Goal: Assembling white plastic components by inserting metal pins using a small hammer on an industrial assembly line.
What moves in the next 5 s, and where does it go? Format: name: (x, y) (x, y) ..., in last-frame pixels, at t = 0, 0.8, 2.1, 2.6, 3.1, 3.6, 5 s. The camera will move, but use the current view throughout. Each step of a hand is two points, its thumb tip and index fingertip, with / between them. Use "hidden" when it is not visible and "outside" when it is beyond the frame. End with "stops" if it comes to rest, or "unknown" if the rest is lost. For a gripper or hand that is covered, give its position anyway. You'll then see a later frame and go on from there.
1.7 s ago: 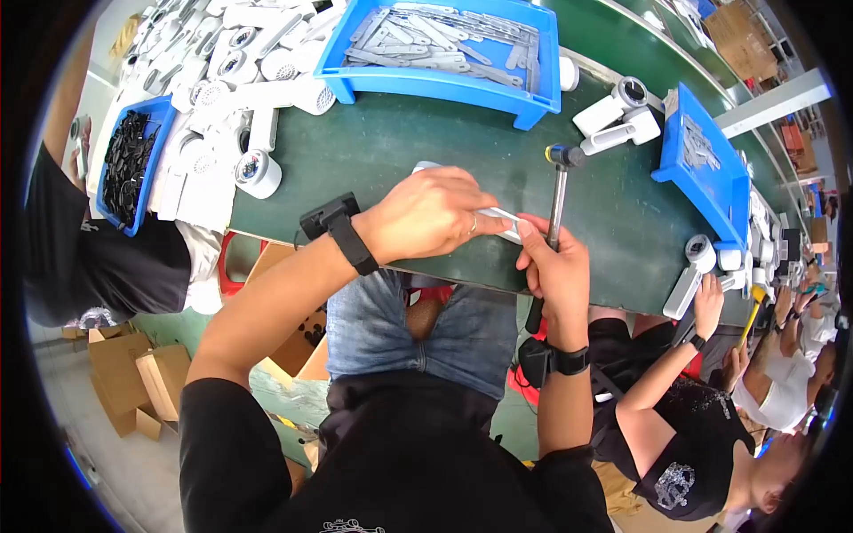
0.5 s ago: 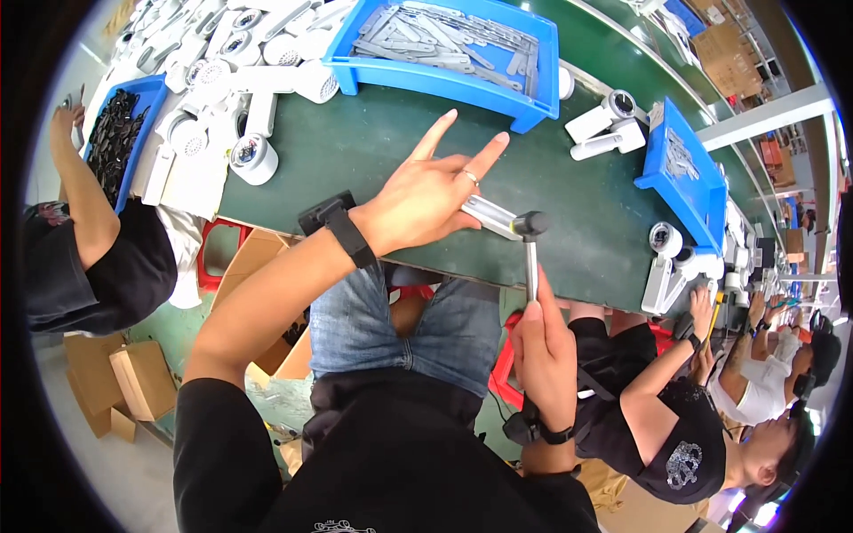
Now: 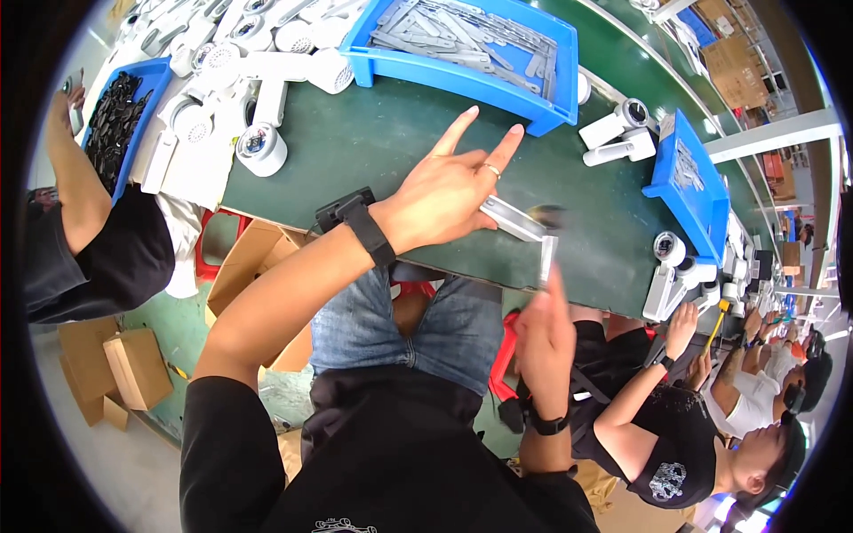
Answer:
small hammer with yellow and black head: (546, 264) (662, 299) (566, 226) (554, 227) (557, 224) (563, 226) (582, 294)
white handheld fan body: (664, 270) (660, 273) (508, 209) (490, 204) (496, 207) (496, 204) (510, 210)
flat gray cover strip: hidden hidden (528, 232) (501, 215) (507, 217) (509, 220) (526, 223)
left hand: (489, 222)/(523, 128) outside (507, 239)/(520, 226) (479, 218)/(507, 179) (482, 220)/(496, 196) (483, 222)/(495, 200) (499, 227)/(520, 218)
right hand: (537, 296)/(548, 260) (639, 312)/(650, 302) (532, 244)/(534, 227) (525, 235)/(520, 218) (533, 241)/(526, 224) (536, 231)/(527, 224) (573, 325)/(587, 279)

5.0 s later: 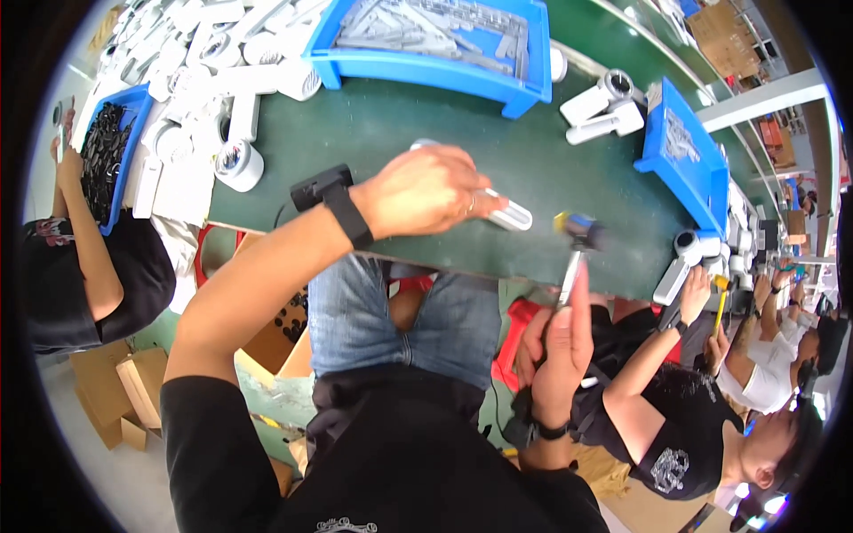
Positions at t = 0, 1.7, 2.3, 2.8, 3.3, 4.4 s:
small hammer with yellow and black head: (570, 277) (638, 274) (681, 296) (537, 223) (570, 229) (535, 201)
white handheld fan body: (482, 197) (360, 58) hidden hidden hidden hidden
white handheld fan body: (680, 264) (680, 264) (627, 234) (459, 209) (461, 211) (472, 205)
short gray cover strip: hidden hidden hidden hidden outside (494, 213)
left hand: (479, 216)/(499, 205) (343, 86)/(367, 64) (239, 15)/outside (373, 13)/(363, 7) outside/(387, 6) (465, 216)/(474, 200)
right hand: (563, 311)/(576, 262) (625, 291)/(637, 270) (644, 290)/(644, 278) (520, 227)/(513, 221) (540, 235)/(540, 215) (511, 221)/(509, 206)

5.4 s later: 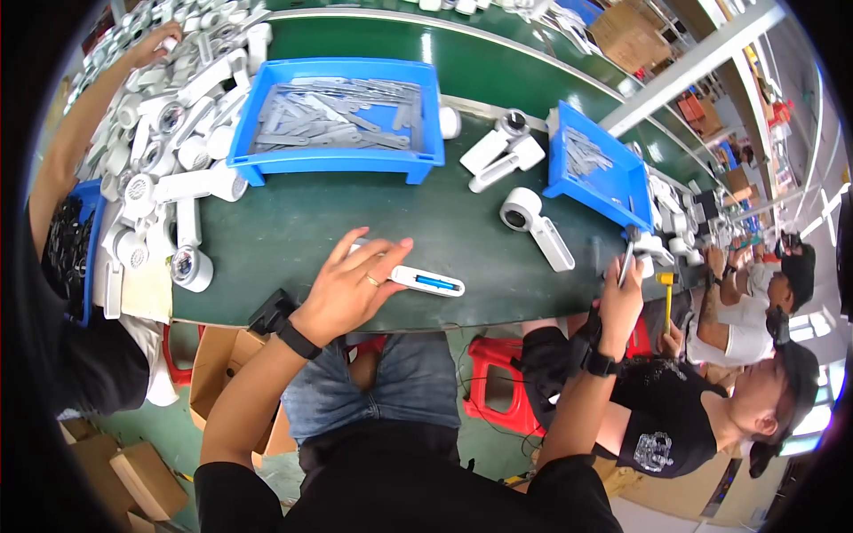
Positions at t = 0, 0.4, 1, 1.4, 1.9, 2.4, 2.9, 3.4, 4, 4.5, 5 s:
small hammer with yellow and black head: (625, 264) (512, 181) (321, 112) (532, 240) (515, 338) (487, 278) (486, 262) (485, 276) (486, 279) (507, 321) (511, 332)
white handheld fan body: (403, 274) (409, 272) (420, 272) (402, 271) (403, 271) (400, 272) (413, 271) (410, 273) (416, 272) stops
flat gray cover strip: hidden hidden hidden (480, 251) (455, 338) (426, 278) (434, 277) (433, 280) (438, 280) stops
left hand: (405, 286)/(418, 239) (409, 285)/(421, 239) (417, 285)/(427, 248) (418, 310)/(411, 259) (427, 339)/(432, 331) (404, 287)/(414, 244) (404, 280)/(414, 266) (403, 285)/(416, 268) (416, 287)/(433, 279) stops
right hand: (616, 271)/(625, 265) (486, 194)/(486, 176) (327, 131)/(334, 126) (476, 256)/(475, 249) (473, 344)/(472, 325) (462, 287)/(459, 279) (457, 278)/(451, 271) (458, 276)/(449, 276) (468, 285)/(463, 273) (500, 352)/(510, 308) (485, 364)/(497, 317)

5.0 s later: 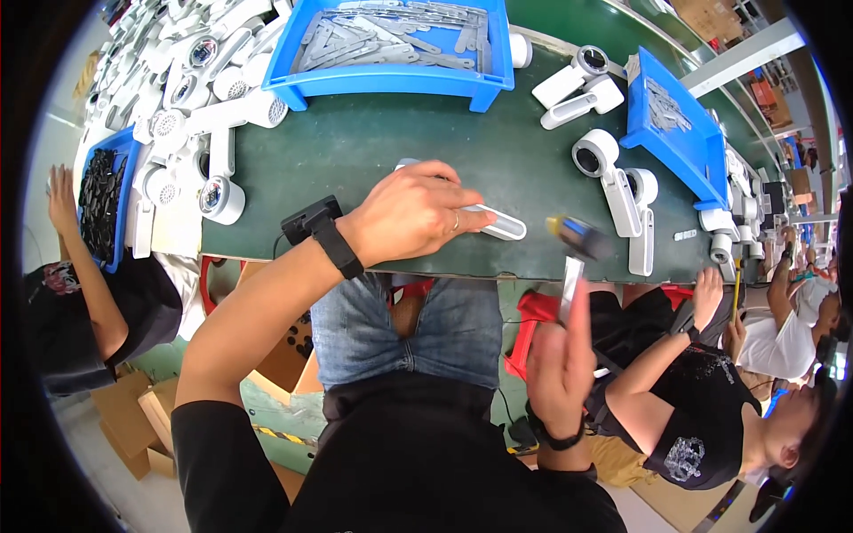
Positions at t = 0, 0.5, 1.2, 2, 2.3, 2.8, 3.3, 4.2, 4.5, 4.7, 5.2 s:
small hammer with yellow and black head: (569, 290) (517, 276) (559, 251) (498, 198) (497, 202) (517, 201) (540, 201) (473, 217) (454, 216) (459, 220) (469, 226)
white handheld fan body: (468, 211) (458, 207) (446, 164) (443, 162) (444, 163) (448, 159) (449, 159) (453, 165) (451, 169) (453, 171) (464, 167)
flat gray cover strip: (496, 221) (477, 215) (426, 177) (430, 169) (430, 168) (439, 165) (440, 165) (430, 174) (421, 180) (424, 180) (438, 173)
left hand: (469, 225)/(485, 217) (466, 224)/(498, 130) (421, 201)/(440, 177) (417, 193)/(425, 169) (420, 189)/(425, 169) (425, 187)/(429, 169) (427, 187)/(429, 172) (438, 201)/(384, 107) (430, 201)/(369, 113) (429, 197)/(371, 113) (434, 197)/(401, 116)
right hand: (535, 324)/(555, 271) (508, 312)/(524, 260) (545, 295)/(571, 243) (498, 237)/(511, 183) (497, 237)/(508, 191) (511, 246)/(528, 191) (514, 255)/(531, 194) (473, 261)/(478, 201) (451, 262)/(449, 205) (448, 264)/(445, 204) (478, 259)/(480, 200)

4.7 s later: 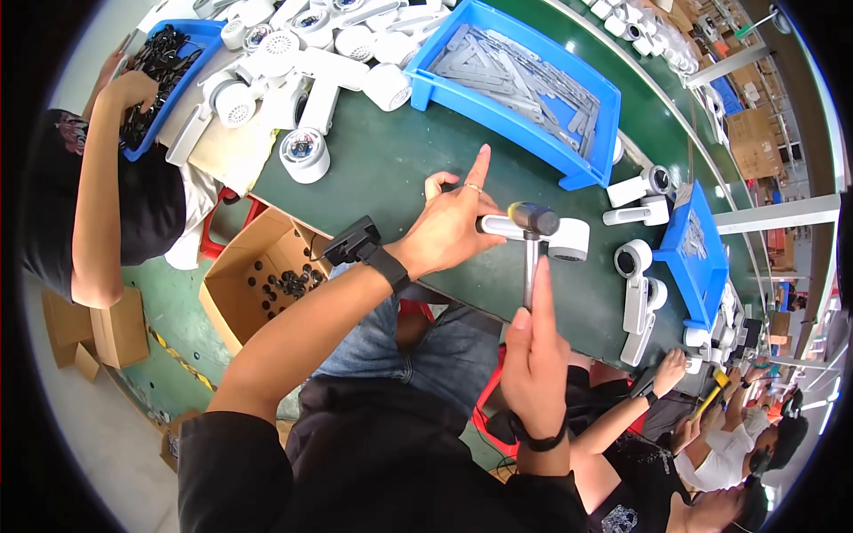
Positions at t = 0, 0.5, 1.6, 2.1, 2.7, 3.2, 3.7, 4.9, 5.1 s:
small hammer with yellow and black head: (530, 277) (527, 283) (564, 282) (588, 311) (583, 324) (579, 293) (581, 270) (602, 316) (581, 331)
white handheld fan body: (636, 282) (636, 282) (512, 247) (523, 249) (523, 249) (523, 250) (530, 255) (540, 258) (543, 259)
flat gray cover strip: hidden hidden hidden (532, 287) (535, 300) (531, 263) (536, 267) (546, 273) (548, 274)
left hand: (496, 242)/(484, 147) (504, 244)/(512, 165) (446, 50)/(449, 44) (525, 249)/(525, 253) (518, 288)/(519, 276) (505, 260)/(534, 233) (512, 268)/(532, 252) (523, 272)/(541, 269) (526, 273)/(544, 270)
right hand: (507, 309)/(524, 259) (523, 312)/(545, 265) (543, 285)/(540, 273) (551, 313)/(561, 286) (552, 321)/(550, 310) (555, 289)/(559, 277) (554, 285)/(550, 273) (588, 333)/(594, 301) (569, 353)/(582, 322)

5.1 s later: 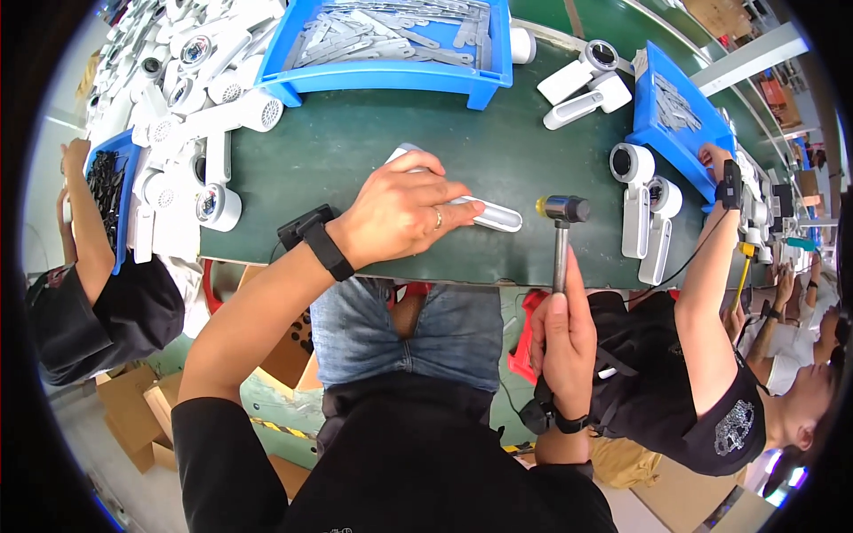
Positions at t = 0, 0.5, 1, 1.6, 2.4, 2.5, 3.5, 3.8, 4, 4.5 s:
small hammer with yellow and black head: (560, 264) (530, 203) (560, 285) (536, 266) (577, 267) (577, 268) (575, 230) (575, 258) (503, 232) (632, 236)
white handheld fan body: (460, 201) (457, 204) (455, 205) (452, 204) (451, 205) (452, 202) (467, 185) (462, 183) (466, 186) (205, 76)
flat gray cover strip: (489, 213) (489, 216) (488, 213) (487, 211) (463, 234) (449, 230) (457, 186) (444, 186) (444, 190) hidden
left hand: (464, 221)/(480, 210) (461, 223)/(476, 211) (465, 219)/(479, 209) (470, 220)/(480, 211) (452, 210)/(476, 210) (445, 209)/(471, 207) (429, 209)/(449, 187) (429, 208)/(438, 150) (433, 209)/(415, 115) (184, 115)/(178, 92)
right hand: (550, 295)/(560, 251) (497, 232)/(513, 215) (550, 327)/(569, 270) (541, 321)/(566, 266) (566, 309)/(588, 258) (564, 309)/(586, 258) (513, 271)/(537, 207) (517, 302)/(561, 232) (492, 275)/(514, 213) (627, 256)/(636, 241)

